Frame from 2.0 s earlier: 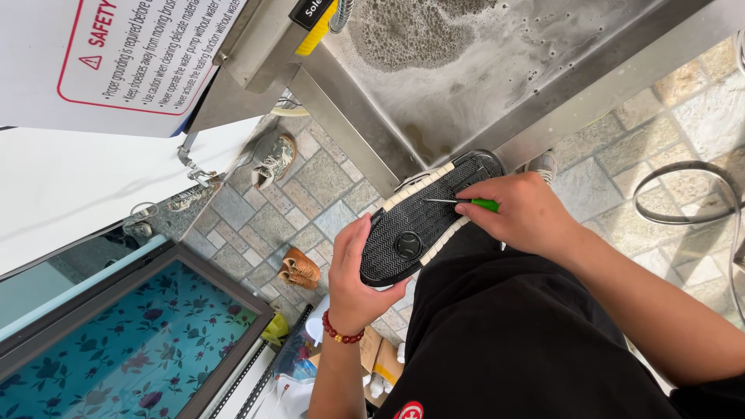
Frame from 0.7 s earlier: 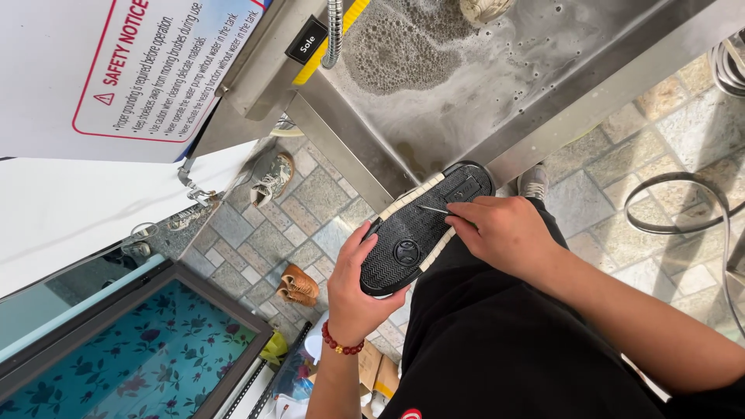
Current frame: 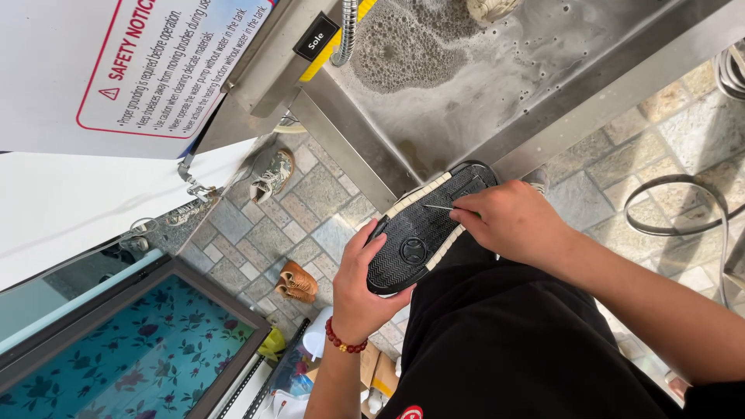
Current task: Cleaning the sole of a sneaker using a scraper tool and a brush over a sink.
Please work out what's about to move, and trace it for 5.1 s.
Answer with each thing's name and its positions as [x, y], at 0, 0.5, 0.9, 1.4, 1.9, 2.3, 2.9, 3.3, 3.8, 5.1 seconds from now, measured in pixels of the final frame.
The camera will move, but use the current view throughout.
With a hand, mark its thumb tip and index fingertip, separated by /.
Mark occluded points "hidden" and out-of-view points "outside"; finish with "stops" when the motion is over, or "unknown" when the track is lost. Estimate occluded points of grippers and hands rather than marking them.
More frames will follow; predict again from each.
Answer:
cream sneaker with black sole: [430, 227] [426, 222] [430, 229] [433, 231] [436, 233] [437, 232] [432, 232] [421, 228] [433, 217] [449, 198]
green-handled scraper tool: [459, 211] [447, 213] [460, 215] [462, 225] [458, 223] [469, 213] [492, 100] [489, 99] [486, 130] [469, 218]
left hand: [414, 281]/[383, 236] [411, 277]/[377, 232] [413, 282]/[378, 236] [415, 284]/[383, 241] [420, 286]/[391, 244] [420, 285]/[392, 241] [413, 286]/[387, 241] [407, 283]/[378, 234] [423, 276]/[384, 219] [439, 260]/[393, 209]
right hand: [455, 217]/[456, 212] [440, 221]/[441, 205] [453, 221]/[454, 208] [461, 235]/[456, 221] [472, 238]/[464, 228] [470, 225]/[461, 211] [501, 105]/[494, 99] [513, 94]/[499, 89] [490, 142]/[486, 120] [475, 228]/[478, 226]

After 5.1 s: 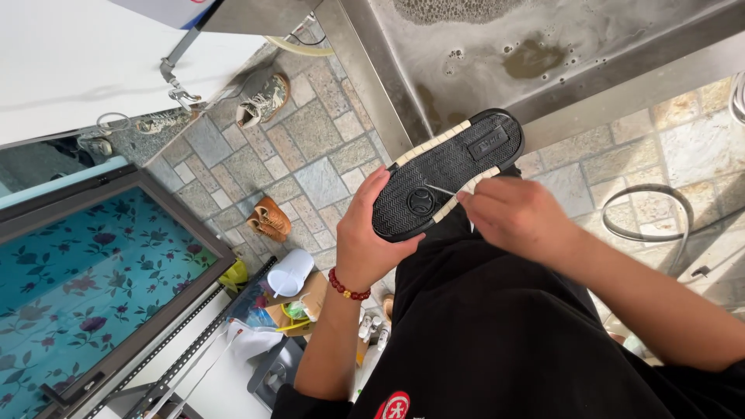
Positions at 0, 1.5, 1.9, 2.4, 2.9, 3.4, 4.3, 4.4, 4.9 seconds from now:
cream sneaker with black sole: [446, 172] [433, 180] [433, 187] [437, 191] [441, 194] [436, 197] [437, 190] stops
green-handled scraper tool: [461, 197] [446, 174] [480, 149] [469, 201] [466, 203] [454, 196] [476, 194] [468, 204] [473, 202]
left hand: [421, 234]/[385, 173] [419, 238]/[375, 181] [412, 244]/[378, 189] [414, 250]/[375, 190] [419, 250]/[379, 193] [418, 249]/[385, 197] [416, 249]/[375, 188] stops
right hand: [465, 209]/[468, 207] [432, 197]/[451, 192] [478, 161]/[493, 149] [474, 213]/[473, 198] [469, 215]/[469, 199] [454, 204]/[477, 199] [473, 210]/[474, 195] [467, 212]/[466, 197] [471, 207]/[471, 197]

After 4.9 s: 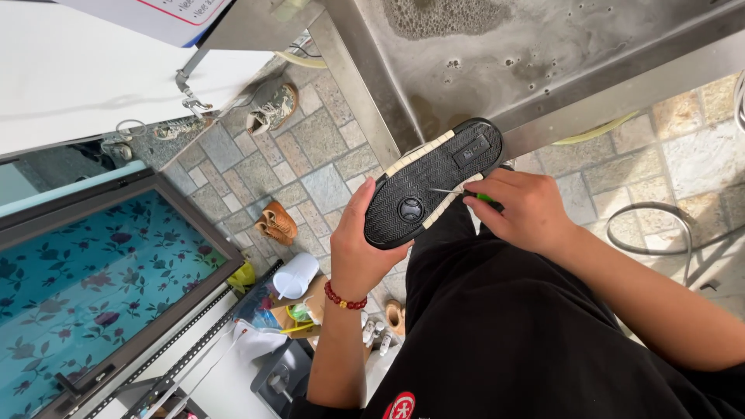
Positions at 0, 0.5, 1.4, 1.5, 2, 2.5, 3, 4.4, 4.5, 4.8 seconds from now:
cream sneaker with black sole: [432, 182] [439, 182] [438, 182] [438, 182] [439, 184] [439, 185] [440, 191] [453, 181] [454, 180] [448, 182]
green-handled scraper tool: [469, 194] [462, 212] [476, 200] [477, 206] [472, 205] [471, 202] hidden [480, 222] [476, 223] [494, 208]
left hand: [412, 238]/[370, 179] [421, 244]/[387, 188] [419, 243]/[383, 192] [418, 244]/[382, 192] [419, 246]/[383, 196] [421, 247]/[386, 197] [422, 248]/[394, 199] [429, 243]/[398, 200] [430, 241]/[402, 199] [424, 244]/[392, 202]
right hand: [468, 199]/[467, 189] [462, 225]/[483, 229] [474, 212]/[480, 196] [477, 214]/[481, 200] [472, 215]/[475, 201] [469, 211]/[472, 202] [447, 204]/[444, 197] [483, 237]/[480, 219] [486, 248]/[477, 221] [513, 236]/[499, 207]

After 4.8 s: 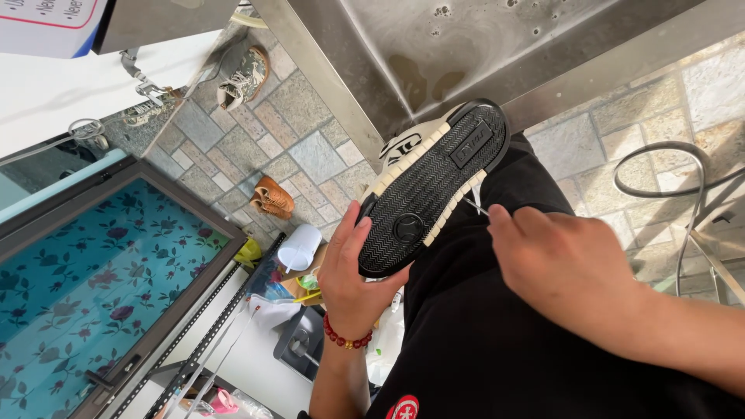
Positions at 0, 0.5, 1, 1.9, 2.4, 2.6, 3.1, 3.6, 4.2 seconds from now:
green-handled scraper tool: [488, 214] [470, 233] [475, 222] [508, 184] [498, 197] [498, 195] [481, 185] [513, 154] [500, 191]
left hand: [411, 256]/[366, 221] [410, 253]/[359, 213] [408, 251]/[353, 208] [404, 257]/[359, 215] [420, 255]/[368, 212] [423, 257]/[371, 214] [426, 249]/[373, 212] [427, 254]/[370, 218] [423, 260]/[370, 216]
right hand: [511, 248]/[494, 213] [472, 246]/[473, 228] [474, 238]/[470, 219] [507, 193]/[508, 177] [500, 208]/[501, 191] [498, 202]/[500, 187] [480, 202]/[503, 210] [518, 159]/[526, 148] [496, 199]/[498, 186]

